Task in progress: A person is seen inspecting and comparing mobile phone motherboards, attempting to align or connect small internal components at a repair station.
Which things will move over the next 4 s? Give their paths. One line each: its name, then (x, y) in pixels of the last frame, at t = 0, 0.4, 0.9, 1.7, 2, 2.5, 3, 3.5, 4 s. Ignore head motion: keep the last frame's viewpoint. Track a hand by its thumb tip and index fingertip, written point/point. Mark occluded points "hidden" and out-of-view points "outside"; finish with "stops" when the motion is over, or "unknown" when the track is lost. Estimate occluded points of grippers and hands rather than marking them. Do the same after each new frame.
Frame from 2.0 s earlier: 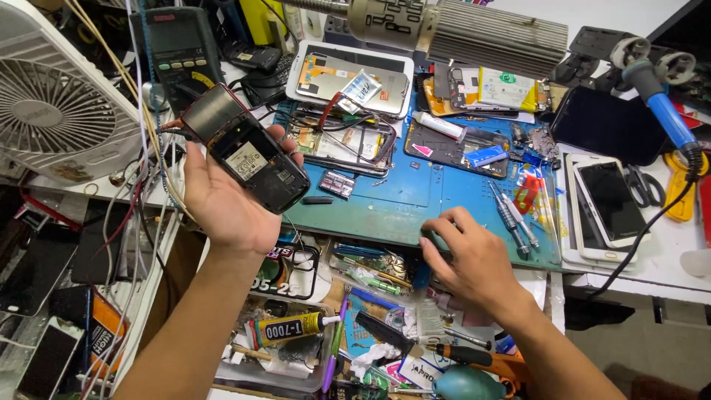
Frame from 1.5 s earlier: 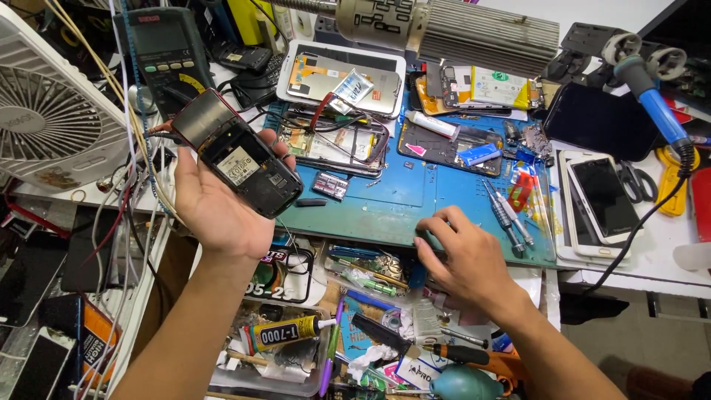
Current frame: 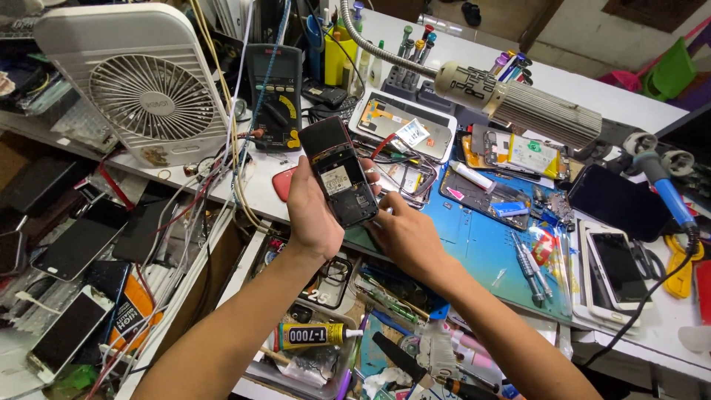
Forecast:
black and red slider phone with open back: (339, 172) (352, 180) (391, 201) (414, 220) (410, 220) (404, 211) (400, 209) (402, 211) (412, 221)
small black plastic end cap: hidden (414, 209) (440, 234) (447, 245) (446, 246) (450, 247) (449, 241) (448, 254) (458, 252)
left hand: (303, 158)/(344, 142) (346, 167)/(359, 152) (409, 223)/(391, 174) (430, 246)/(420, 212) (427, 244)/(410, 204) (416, 230)/(393, 185) (410, 224)/(393, 186) (412, 229)/(398, 196) (428, 247)/(413, 206)
right hand: (372, 226)/(374, 222) (416, 219)/(418, 209) (439, 249)/(435, 243) (440, 253)/(426, 258) (441, 253)/(429, 262) (441, 257)/(441, 257) (449, 257)/(446, 246) (441, 258)/(434, 268) (444, 259)/(447, 281)

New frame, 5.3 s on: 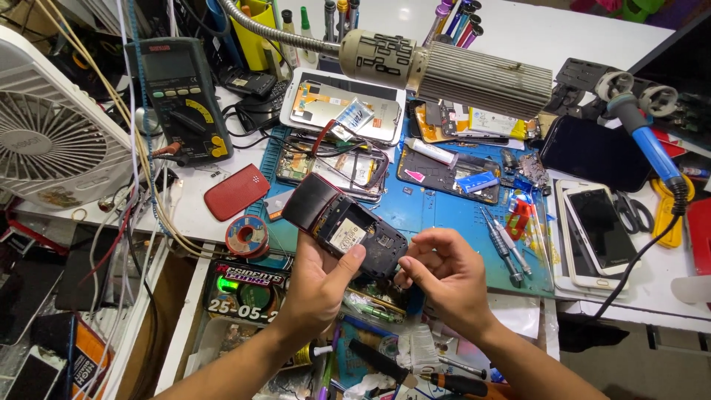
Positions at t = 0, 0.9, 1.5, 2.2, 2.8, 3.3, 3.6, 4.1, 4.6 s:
black and red slider phone with open back: (345, 227) (342, 227) (341, 232) (353, 232) (373, 245) (373, 246) (360, 235) (343, 234) (347, 238)
small black plastic end cap: (401, 262) hidden hidden hidden hidden hidden hidden hidden (410, 246)
left hand: (362, 250)/(339, 200) (363, 256)/(343, 210) (365, 262)/(345, 213) (363, 255)/(345, 207) (377, 262)/(374, 222) (375, 260)/(374, 222) (371, 257)/(353, 208) (365, 259)/(341, 209) (366, 264)/(347, 211)
right hand: (402, 264)/(412, 244) (388, 276)/(401, 257) (386, 276)/(397, 254) (394, 291)/(418, 248) (399, 298)/(417, 253) (402, 305)/(416, 252) (397, 295)/(411, 246) (393, 271)/(409, 241) (406, 263)/(409, 231)

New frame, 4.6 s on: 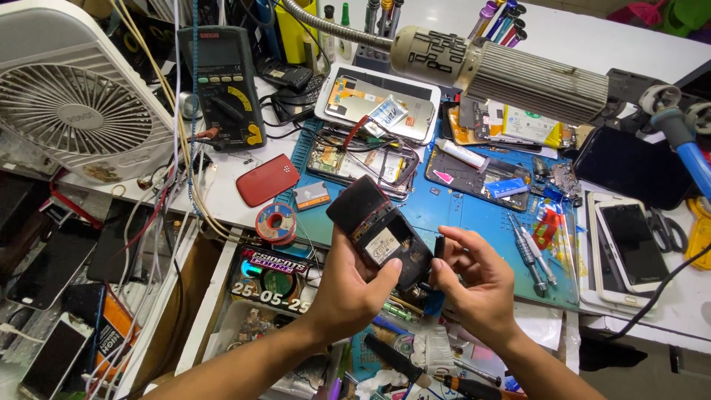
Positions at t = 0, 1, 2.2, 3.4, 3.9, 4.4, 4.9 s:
black and red slider phone with open back: (380, 233) (411, 277) (383, 216) (378, 215) (376, 215) (378, 218) (380, 222)
left hand: (397, 260)/(380, 207) (407, 285)/(423, 220) (388, 238)/(354, 182) (397, 244)/(394, 211) (396, 244)/(392, 211) (403, 246)/(408, 223) (406, 249)/(413, 229)
right hand: (434, 263)/(439, 232) (439, 264)/(433, 245) (442, 253)/(444, 243) (434, 256)/(434, 257) (434, 256)/(429, 251) (433, 257)/(426, 244) (431, 262)/(427, 245)

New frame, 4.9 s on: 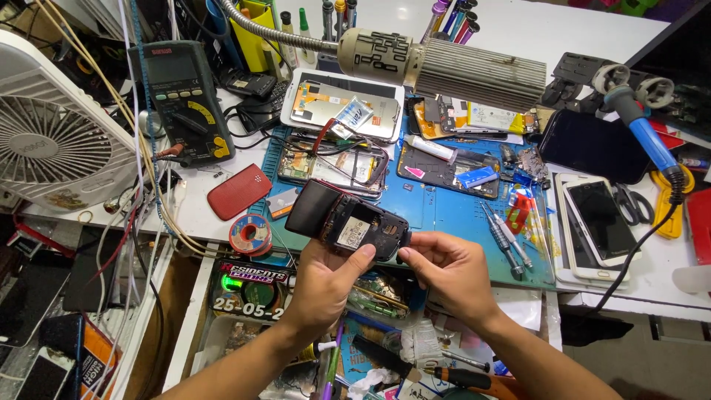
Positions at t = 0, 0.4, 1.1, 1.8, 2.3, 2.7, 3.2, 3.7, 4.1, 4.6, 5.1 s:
left hand: (374, 247)/(381, 227) (369, 245)/(364, 213) (359, 236)/(365, 217) (365, 241)/(363, 213) (368, 242)/(372, 229) (364, 240)/(368, 220) (360, 237)/(362, 216) (374, 247)/(372, 222) (375, 249)/(374, 230) (363, 236)/(369, 220) (369, 242)/(369, 221)
right hand: (402, 257)/(398, 240) (402, 256)/(410, 251) (414, 251)/(405, 237) (408, 253)/(406, 245) (409, 253)/(403, 242) (413, 250)/(401, 233) (416, 247)/(401, 225) (415, 245)/(398, 229) (407, 254)/(397, 232) stops

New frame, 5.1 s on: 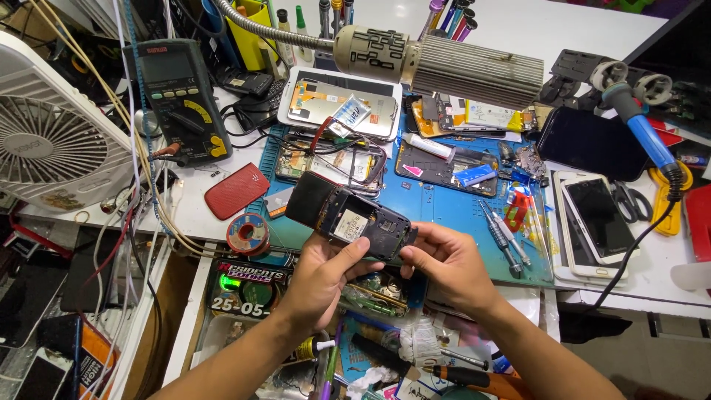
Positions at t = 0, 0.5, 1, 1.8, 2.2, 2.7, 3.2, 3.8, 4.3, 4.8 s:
black and red slider phone with open back: (349, 217) (355, 228) (354, 220) (355, 219) (352, 227) stops
left hand: (366, 241)/(367, 220) (373, 246)/(385, 232) (365, 240)/(377, 231) (366, 239)/(381, 233) (371, 244)/(387, 236) (374, 252)/(387, 267) (375, 248)/(389, 239) (374, 251)/(388, 244) (375, 249)/(385, 234) (375, 252)/(382, 236)
right hand: (404, 253)/(395, 229) (407, 250)/(412, 236) (411, 250)/(414, 242) (414, 247)/(414, 236) (415, 245)/(413, 233) (416, 241)/(413, 236) (412, 239)/(409, 237) (412, 239)/(410, 238) (410, 240)/(408, 240) (413, 240)/(418, 236)

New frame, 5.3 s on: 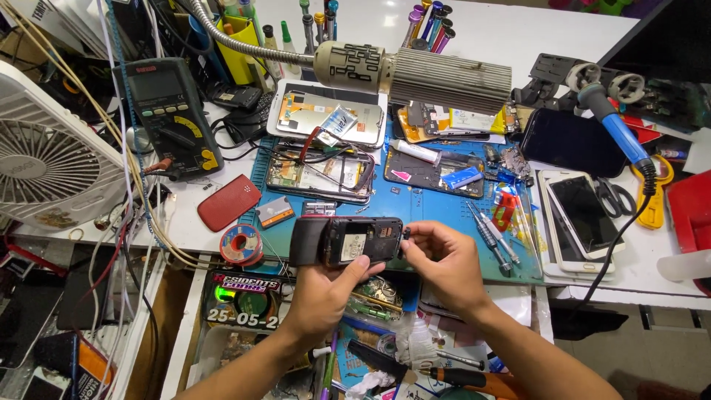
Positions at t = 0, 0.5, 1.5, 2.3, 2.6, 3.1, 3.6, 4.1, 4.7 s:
black and red slider phone with open back: (345, 241) (335, 241) (342, 250) (346, 246) (342, 245) (328, 239) (334, 236) (341, 241) (348, 247)
small black plastic end cap: (404, 238) hidden hidden hidden hidden (423, 246) (415, 248) (407, 256) (404, 263)
left hand: (370, 259)/(370, 237) (344, 249)/(337, 211) (358, 247)/(334, 235) (356, 265)/(347, 230) (358, 276)/(344, 221) (359, 280)/(328, 203) (365, 274)/(334, 201) (372, 280)/(341, 204) (379, 283)/(348, 212)
right hand: (404, 246)/(401, 233) (395, 283)/(389, 250) (388, 289)/(381, 263) (397, 284)/(391, 262) (405, 280)/(406, 251) (406, 260)/(412, 249) (416, 252)/(410, 233) (412, 257)/(404, 238) (407, 256)/(402, 243)

